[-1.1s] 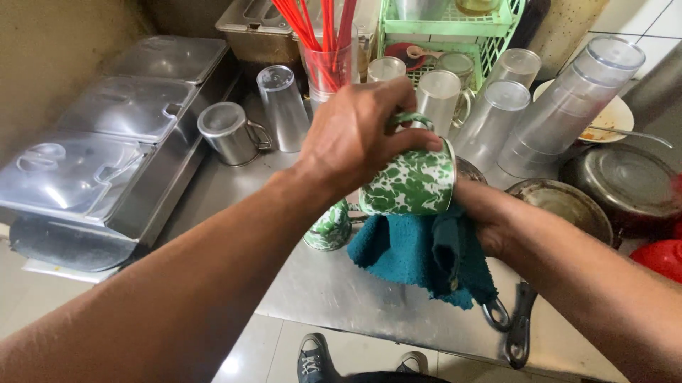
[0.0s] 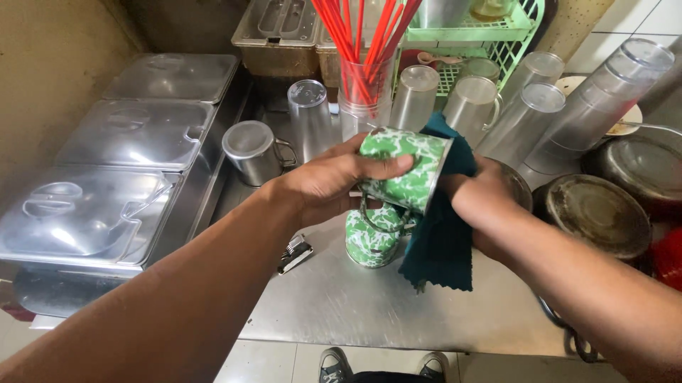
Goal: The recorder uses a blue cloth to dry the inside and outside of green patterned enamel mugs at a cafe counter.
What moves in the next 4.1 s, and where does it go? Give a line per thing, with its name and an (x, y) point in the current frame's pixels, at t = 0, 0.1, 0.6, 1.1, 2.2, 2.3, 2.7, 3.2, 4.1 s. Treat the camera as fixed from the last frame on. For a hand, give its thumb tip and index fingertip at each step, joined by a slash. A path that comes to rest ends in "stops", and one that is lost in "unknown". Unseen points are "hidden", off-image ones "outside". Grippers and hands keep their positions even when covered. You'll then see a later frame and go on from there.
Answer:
green marbled enamel mug: (405, 170) (403, 173) (403, 193) (468, 153) (505, 159) (472, 167) (461, 183) (471, 144) (430, 146)
teal blue cloth: (442, 229) (446, 223) (455, 193) (459, 228) (496, 233) (503, 219) (499, 151) (491, 199) (446, 208)
left hand: (405, 157)/(409, 146) (401, 167)/(403, 150) (414, 143)/(410, 199) (465, 147)/(443, 99) (550, 158)/(490, 74) (524, 89)/(477, 88) (471, 123)/(466, 186) (464, 144)/(426, 97) (414, 135)/(397, 96)
right hand: (433, 182)/(431, 164) (438, 184)/(437, 161) (436, 180)/(441, 152) (465, 167)/(459, 168) (498, 155)/(478, 156) (492, 166)/(476, 154) (497, 161)/(492, 129) (488, 143)/(478, 137) (438, 146)/(447, 132)

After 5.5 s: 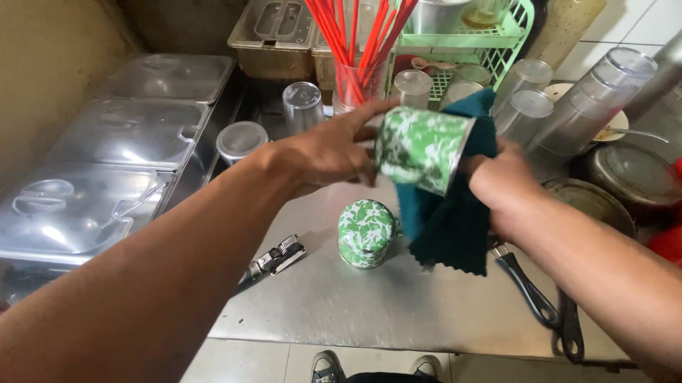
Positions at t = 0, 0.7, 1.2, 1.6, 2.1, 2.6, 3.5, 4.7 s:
green marbled enamel mug: (423, 150) (464, 172) (461, 176) (461, 220) (488, 184) (451, 195) (372, 171) (330, 189)
teal blue cloth: (450, 207) (459, 245) (497, 226) (508, 194) (479, 259) (498, 214) (417, 237) (455, 195)
left hand: (381, 184)/(395, 99) (480, 214)/(447, 133) (489, 161)/(425, 153) (466, 161)/(465, 223) (524, 184)/(458, 140) (443, 138)/(443, 191) (358, 125)/(366, 137) (332, 215)/(343, 161)
right hand: (448, 160)/(446, 142) (464, 173)/(450, 176) (475, 172)/(467, 161) (493, 202)/(482, 176) (475, 185)/(456, 188) (480, 187)/(476, 162) (407, 182)/(399, 178) (449, 154)/(457, 146)

